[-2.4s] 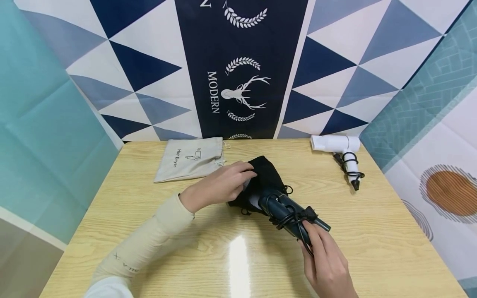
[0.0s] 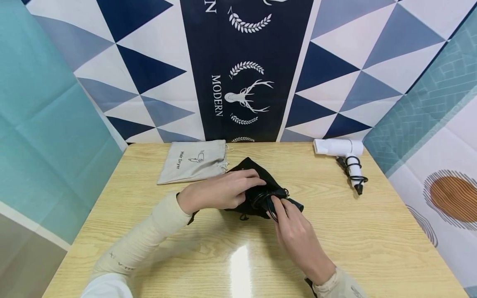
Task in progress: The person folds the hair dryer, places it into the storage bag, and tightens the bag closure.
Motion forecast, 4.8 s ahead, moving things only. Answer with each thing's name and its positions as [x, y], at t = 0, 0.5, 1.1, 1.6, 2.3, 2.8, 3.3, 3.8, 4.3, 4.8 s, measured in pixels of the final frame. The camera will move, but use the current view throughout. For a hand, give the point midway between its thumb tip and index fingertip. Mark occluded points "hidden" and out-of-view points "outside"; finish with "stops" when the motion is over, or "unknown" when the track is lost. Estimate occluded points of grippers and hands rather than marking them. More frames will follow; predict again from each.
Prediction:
dark teal hair dryer: [265, 198] [258, 198] [256, 193] [253, 196] [256, 206] [261, 212] [262, 213] [261, 212] [263, 209] [262, 208]
black drawstring bag: [250, 180] [246, 183] [242, 181] [239, 175] [237, 172] [237, 175] [237, 176] [234, 183] [240, 183] [245, 179]
left hand: [263, 188] [264, 190] [265, 187] [266, 190] [267, 187] [269, 192] [270, 195] [264, 193] [262, 192] [274, 191]
right hand: [278, 205] [269, 201] [263, 203] [264, 196] [268, 215] [272, 225] [269, 230] [270, 228] [270, 224] [269, 223]

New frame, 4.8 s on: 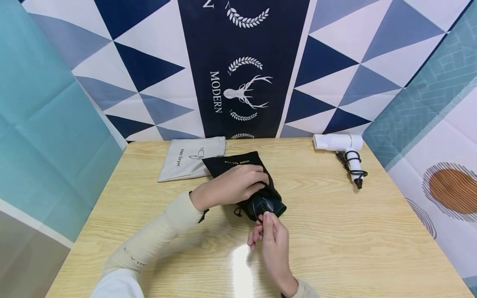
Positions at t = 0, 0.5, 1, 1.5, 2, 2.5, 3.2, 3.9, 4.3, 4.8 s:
black drawstring bag: [245, 175] [242, 174] [242, 173] [249, 173] [252, 174] [259, 181] [264, 184] [264, 191] [264, 191] [259, 193]
left hand: [274, 187] [275, 191] [271, 185] [275, 194] [274, 189] [266, 189] [275, 190] [275, 179] [269, 177] [253, 197]
right hand: [269, 218] [264, 213] [261, 215] [261, 213] [262, 211] [260, 208] [263, 208] [280, 212] [290, 213] [294, 218]

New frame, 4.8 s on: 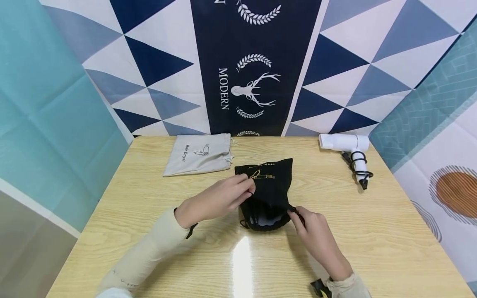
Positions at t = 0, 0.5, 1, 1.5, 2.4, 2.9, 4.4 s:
black drawstring bag: [265, 191] [263, 194] [263, 195] [268, 193] [264, 191] [266, 191] [280, 192]
left hand: [259, 195] [245, 217] [245, 223] [235, 217] [194, 224] [193, 222] [241, 212]
right hand: [299, 217] [302, 221] [302, 221] [325, 217] [343, 229] [355, 223] [381, 171]

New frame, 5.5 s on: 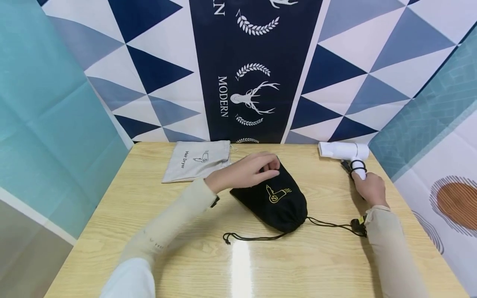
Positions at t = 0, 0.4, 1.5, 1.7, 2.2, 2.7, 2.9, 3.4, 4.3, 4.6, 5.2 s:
white hair dryer: [353, 157] [352, 158] [349, 161] [349, 162] [347, 162] [346, 159] [346, 157] [343, 155] [333, 144] [326, 147] [314, 145]
left hand: [286, 172] [310, 160] [334, 156] [335, 157] [332, 160] [331, 156] [328, 152] [326, 148] [324, 143] [324, 146] [318, 138]
right hand: [367, 178] [367, 179] [366, 181] [367, 181] [365, 181] [368, 180] [367, 177] [366, 172] [365, 163] [364, 163] [352, 160]

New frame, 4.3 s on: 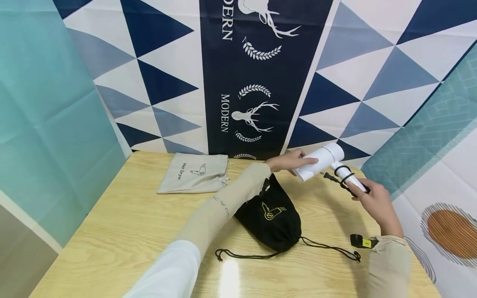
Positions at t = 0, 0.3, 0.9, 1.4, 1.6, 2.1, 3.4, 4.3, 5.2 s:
white hair dryer: [328, 163] [322, 165] [311, 163] [304, 163] [301, 162] [297, 161] [282, 167] [265, 177] [248, 187]
left hand: [319, 161] [319, 164] [314, 157] [308, 157] [306, 155] [301, 151] [284, 158] [269, 166] [249, 178]
right hand: [357, 182] [356, 183] [345, 179] [337, 181] [336, 181] [332, 180] [322, 182] [301, 188] [285, 197]

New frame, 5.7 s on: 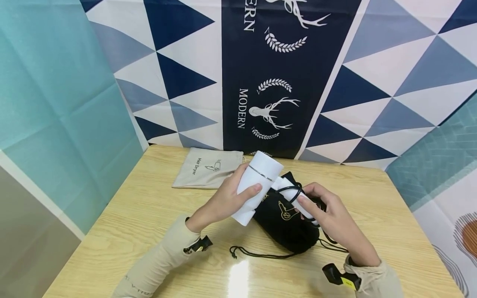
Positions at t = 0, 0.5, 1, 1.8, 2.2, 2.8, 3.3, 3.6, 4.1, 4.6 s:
right hand: [307, 197] [309, 196] [308, 196] [308, 192] [304, 191] [303, 192] [301, 190] [301, 189] [302, 191] [301, 194]

